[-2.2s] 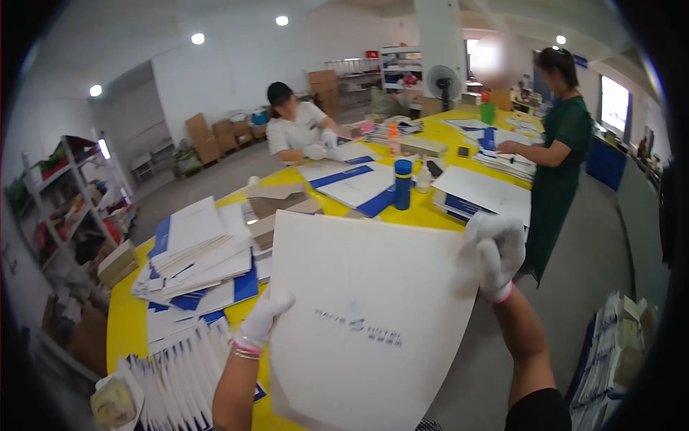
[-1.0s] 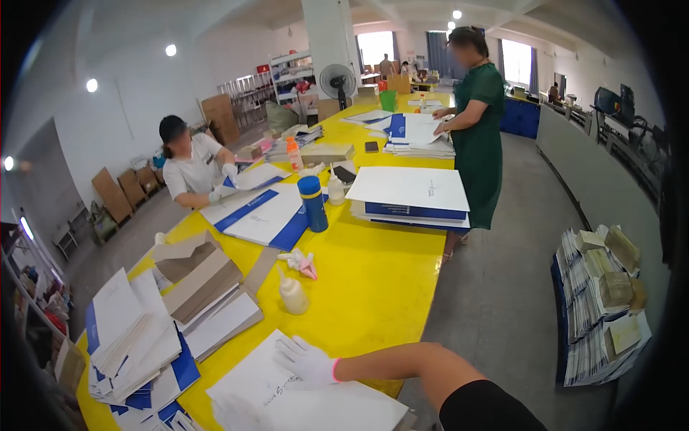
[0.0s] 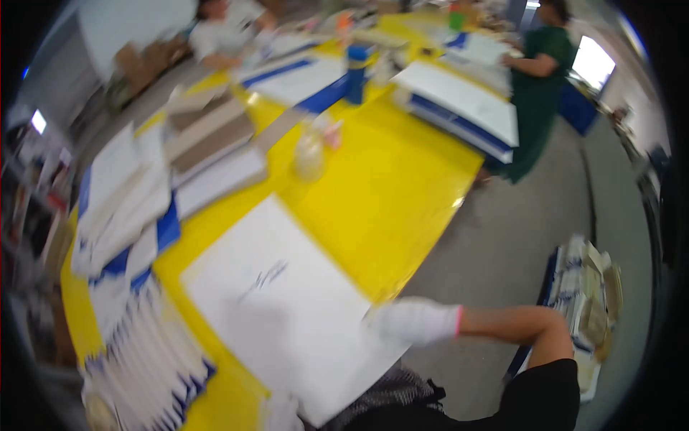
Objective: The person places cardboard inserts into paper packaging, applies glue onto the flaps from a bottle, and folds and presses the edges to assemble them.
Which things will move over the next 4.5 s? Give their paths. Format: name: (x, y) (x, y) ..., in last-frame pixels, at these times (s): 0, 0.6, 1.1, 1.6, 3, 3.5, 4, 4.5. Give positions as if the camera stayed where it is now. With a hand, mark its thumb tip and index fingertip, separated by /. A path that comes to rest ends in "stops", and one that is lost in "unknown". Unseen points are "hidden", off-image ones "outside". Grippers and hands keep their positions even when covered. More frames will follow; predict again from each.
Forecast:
white NAIVE HOTEL paper bag: (289, 307) (289, 310) (288, 313) (284, 314) (268, 304) (259, 289) (256, 297) (243, 303)
rectangular cardboard insert: (221, 181) (221, 181) (221, 181) (221, 181) (221, 181) (209, 188) (291, 330) (289, 341)
left hand: (309, 418)/(294, 396) (285, 397)/(276, 381) (276, 399)/(273, 393) (254, 393)/(253, 386) (296, 372)/(282, 343) (280, 361)/(272, 332) (272, 357)/(259, 333) (246, 377)/(216, 369)
right hand: (387, 339)/(367, 325) (384, 315)/(370, 308) (384, 313)/(378, 307) (392, 292)/(391, 288) (320, 316)/(303, 293) (232, 187)/(229, 179) (304, 308)/(290, 294) (283, 353)/(257, 338)

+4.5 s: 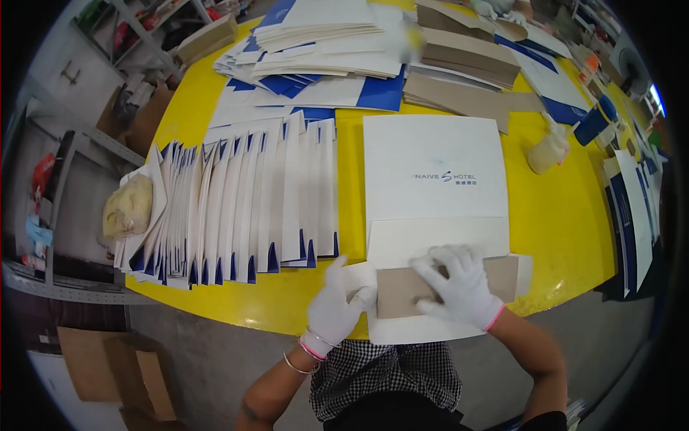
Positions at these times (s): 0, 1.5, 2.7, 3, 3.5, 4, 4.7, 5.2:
white NAIVE HOTEL paper bag: (437, 221) (454, 211) (440, 206) (429, 215) (423, 218) (425, 211) (447, 214) (449, 219)
rectangular cardboard insert: (441, 287) (444, 285) (401, 273) (408, 273) (406, 275) (408, 274) (408, 269) (460, 300)
translucent glue squeeze bottle: (547, 152) (547, 152) (543, 142) (523, 200) (437, 204) (497, 197) (563, 234) (557, 307)
left hand: (369, 288)/(337, 256) (423, 283)/(427, 260) (460, 307)/(484, 288) (459, 303)/(484, 285) (460, 300)/(469, 294) (464, 306)/(485, 289) (464, 302)/(487, 286) (466, 288)/(484, 283)
right hand: (424, 293)/(423, 262) (455, 279)/(469, 255) (559, 140)/(552, 131) (519, 197)/(515, 175) (407, 221)/(424, 189) (474, 204)/(488, 178) (547, 235)/(563, 214) (538, 315)/(557, 287)

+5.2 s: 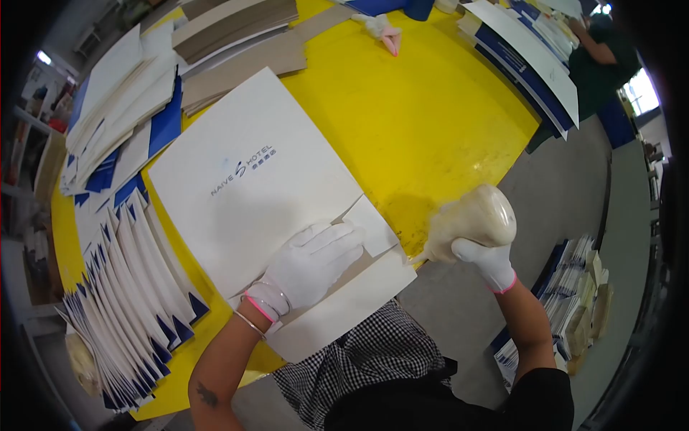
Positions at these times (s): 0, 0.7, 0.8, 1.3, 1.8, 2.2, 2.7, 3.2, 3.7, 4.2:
white NAIVE HOTEL paper bag: (271, 210) (272, 224) (271, 222) (268, 219) (266, 211) (252, 220) (255, 221) (265, 221) (257, 228) (279, 238)
rectangular cardboard insert: (350, 275) (317, 282) (315, 281) (324, 292) (333, 284) (326, 279) (311, 271) (311, 271) (322, 287) (332, 303)
translucent glue squeeze bottle: (472, 223) (360, 298) (338, 308) (352, 245) (401, 69) (392, 72) stops
left hand: (340, 264)/(358, 247) (341, 268)/(351, 254) (343, 267)/(349, 255) (342, 263)/(353, 247) (336, 268)/(357, 249) (314, 282)/(320, 258) (251, 311)/(245, 298) (253, 294)/(218, 230) (269, 319)/(249, 295) (301, 347)/(272, 303)
right hand: (449, 249)/(459, 197) (344, 338)/(334, 280) (326, 347)/(313, 292) (332, 275)/(322, 224) (401, 82)/(383, 78) (369, 237)/(359, 225) (364, 227)/(354, 215) (352, 215)/(304, 172) (373, 240)/(349, 223) (422, 266)/(378, 249)

